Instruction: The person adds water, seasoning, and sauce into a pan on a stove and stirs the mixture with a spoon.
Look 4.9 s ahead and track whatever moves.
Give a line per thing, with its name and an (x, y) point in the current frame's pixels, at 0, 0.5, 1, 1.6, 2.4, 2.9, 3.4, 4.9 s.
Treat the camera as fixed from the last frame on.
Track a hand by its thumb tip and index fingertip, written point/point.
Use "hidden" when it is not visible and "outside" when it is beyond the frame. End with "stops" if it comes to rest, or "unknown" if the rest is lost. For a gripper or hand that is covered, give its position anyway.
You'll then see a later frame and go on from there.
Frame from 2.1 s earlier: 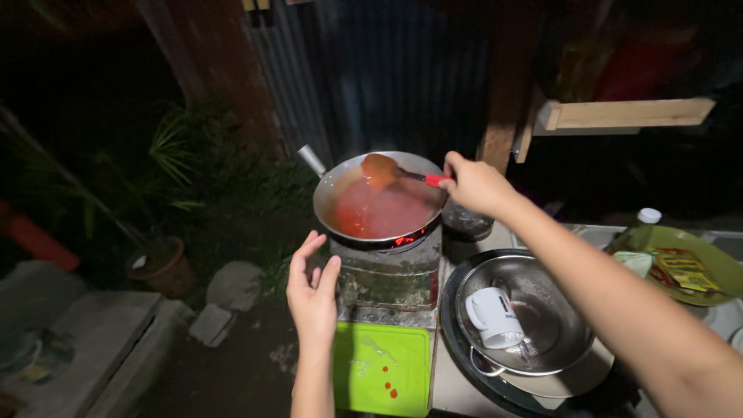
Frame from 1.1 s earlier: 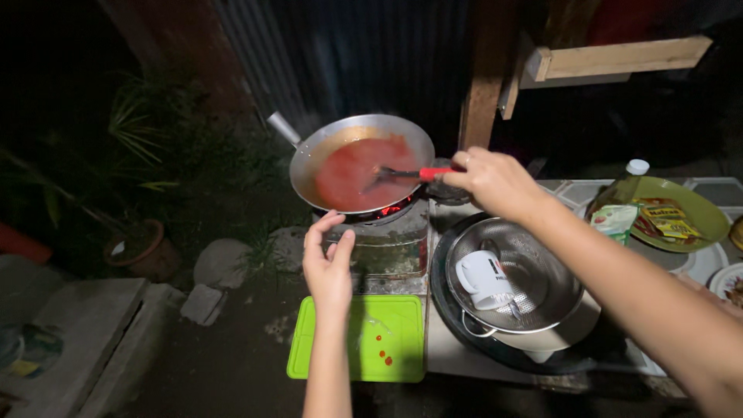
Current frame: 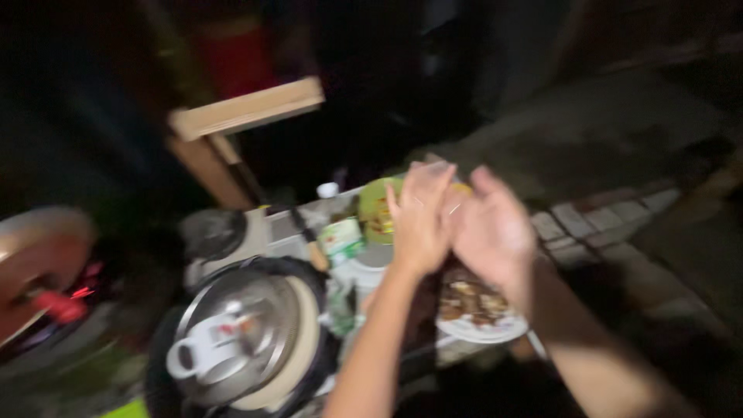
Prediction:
translucent container of brown sugar: hidden outside outside outside outside outside outside (110, 331)
left hand: (447, 186)/(431, 161) outside outside outside outside outside outside (139, 318)/(190, 293)
right hand: (493, 174)/(459, 161) outside outside outside outside outside/(684, 404) outside (190, 275)/(118, 240)

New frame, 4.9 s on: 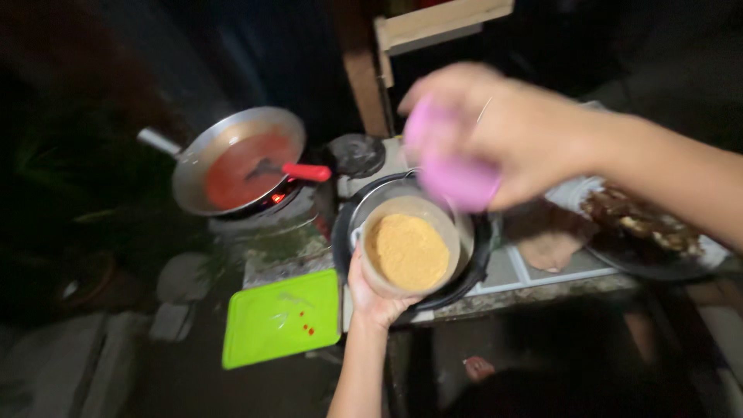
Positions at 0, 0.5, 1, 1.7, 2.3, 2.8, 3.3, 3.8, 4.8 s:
translucent container of brown sugar: (409, 246) (454, 205) (332, 256) (292, 269) (333, 246) (334, 241) (325, 237) (315, 242) (265, 268)
round pink lid: (450, 157) (528, 225) (510, 218) stops
metal tablespoon: hidden hidden (407, 232) (424, 233) (438, 184) (395, 188) (369, 226) (364, 221) (306, 115)
left hand: (359, 240)/(404, 227) (389, 215)/(431, 197) (286, 285)/(306, 252) (252, 298)/(283, 267) (288, 268)/(324, 244) (290, 264)/(322, 238) (284, 271)/(300, 241) (279, 284)/(299, 251) (251, 310)/(270, 277)
right hand: (474, 208)/(434, 154) (526, 248)/(511, 208) (434, 190)/(435, 185) (438, 242)/(440, 238) (458, 211)/(450, 201) (448, 176)/(451, 175) (401, 211)/(411, 214) (404, 196)/(406, 204) (328, 100)/(332, 97)

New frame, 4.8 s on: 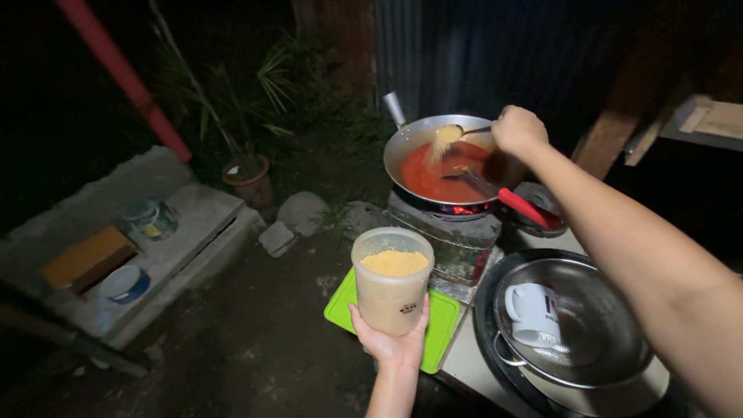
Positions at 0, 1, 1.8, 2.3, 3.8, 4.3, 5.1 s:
translucent container of brown sugar: (392, 282) (404, 264) (404, 260) (405, 261) (407, 266) (407, 265) (414, 269)
metal tablespoon: (469, 132) (436, 235) (443, 232) (441, 232) (445, 218) (439, 239) (463, 124)
left hand: (349, 305)/(374, 279) (355, 285)/(384, 257) (354, 283)/(380, 256) (356, 282)/(382, 255) (356, 286)/(385, 258) (356, 285)/(383, 257) (364, 286)/(394, 259)
right hand: (498, 125)/(502, 123) (471, 226)/(479, 224) (477, 218)/(483, 224) (489, 212)/(493, 219) (489, 203)/(497, 200) (484, 216)/(489, 226) (496, 135)/(501, 134)

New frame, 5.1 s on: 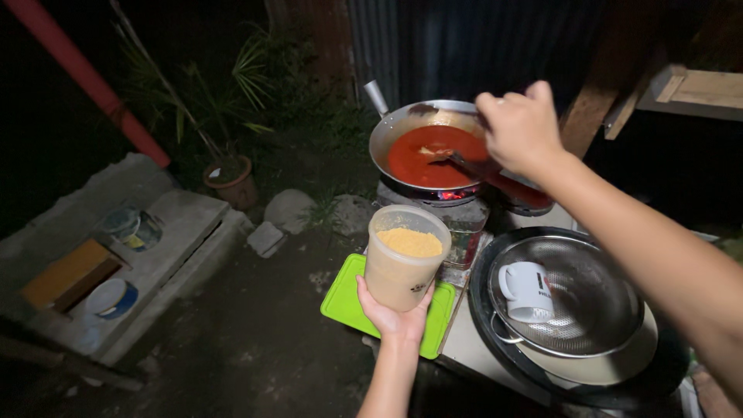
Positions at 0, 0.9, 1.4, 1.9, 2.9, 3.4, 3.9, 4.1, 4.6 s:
translucent container of brown sugar: (405, 258) (462, 266) (384, 301) (379, 292) (516, 290) (625, 312) (730, 324) outside outside
round pink lid: (716, 362) (716, 362) (716, 362) (716, 362) (716, 362) outside outside outside outside
metal tablespoon: (449, 110) (595, 231) (483, 131) (509, 138) hidden hidden (523, 302) stops
left hand: (357, 277)/(385, 249) (405, 276)/(435, 258) (332, 318)/(360, 288) (331, 311)/(360, 285) (453, 283)/(488, 276) (528, 288)/(567, 286) (623, 286)/(666, 285) (662, 282)/(720, 289) outside/(704, 234)
right hand: (480, 121)/(485, 120) (654, 254)/(650, 262) (511, 118)/(517, 119) (532, 169)/(536, 170) (620, 297)/(628, 273) (667, 365)/(660, 294) outside outside outside

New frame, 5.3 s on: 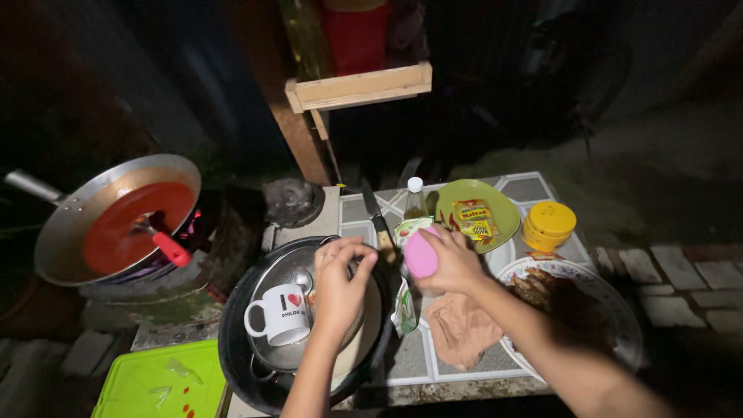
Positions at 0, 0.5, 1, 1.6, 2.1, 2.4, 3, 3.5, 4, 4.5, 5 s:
green and white vinegar pouch: (404, 307) (406, 304) (358, 252) (200, 126) (183, 111) (186, 111) (192, 113) (177, 121) (168, 123) (182, 115) (183, 115)
left hand: (377, 257)/(371, 252) (397, 296)/(394, 297) (303, 191)/(303, 188) outside outside outside outside outside outside outside outside
right hand: (420, 287)/(422, 230) (450, 247)/(449, 222) (375, 254)/(340, 268) (213, 170)/(223, 124) (203, 142)/(210, 110) (204, 141)/(212, 106) (211, 139)/(216, 106) (196, 146)/(200, 115) (189, 146)/(191, 114) (202, 137)/(205, 105) (200, 140)/(209, 112)

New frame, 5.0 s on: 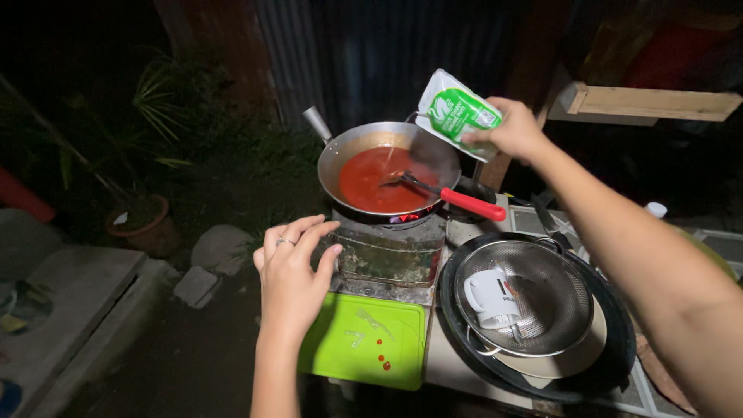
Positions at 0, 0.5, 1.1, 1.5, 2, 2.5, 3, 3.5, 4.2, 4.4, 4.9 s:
red-handled black cooking spoon: (443, 194) (443, 194) (443, 194) (443, 194) (443, 194) (443, 194) (437, 177) (408, 178) (414, 170) (436, 178) (477, 168)
translucent container of brown sugar: hidden hidden hidden (731, 314) (688, 311) (656, 302) stops
round pink lid: hidden hidden (709, 299) (709, 299) (692, 291) (664, 283) stops
green and white vinegar pouch: (459, 115) (533, 93) (731, 277) (700, 340) (604, 311) hidden hidden hidden hidden hidden hidden
left hand: (338, 250)/(333, 227) (445, 208)/(447, 182) outside (715, 308)/(708, 313) (606, 297)/(599, 299) (603, 287)/(607, 282) (377, 305)/(375, 303) (300, 314)/(297, 318) (333, 279)/(329, 277) (349, 288)/(340, 289) (364, 280)/(360, 276)
right hand: (466, 140)/(474, 116) (517, 130)/(526, 98) (681, 311)/(685, 254) (662, 315)/(654, 290) (682, 322)/(659, 282) (589, 227)/(589, 216) (464, 194)/(454, 182) (448, 186)/(428, 172) (451, 177)/(429, 167) (472, 188)/(451, 170) (509, 172)/(509, 166)

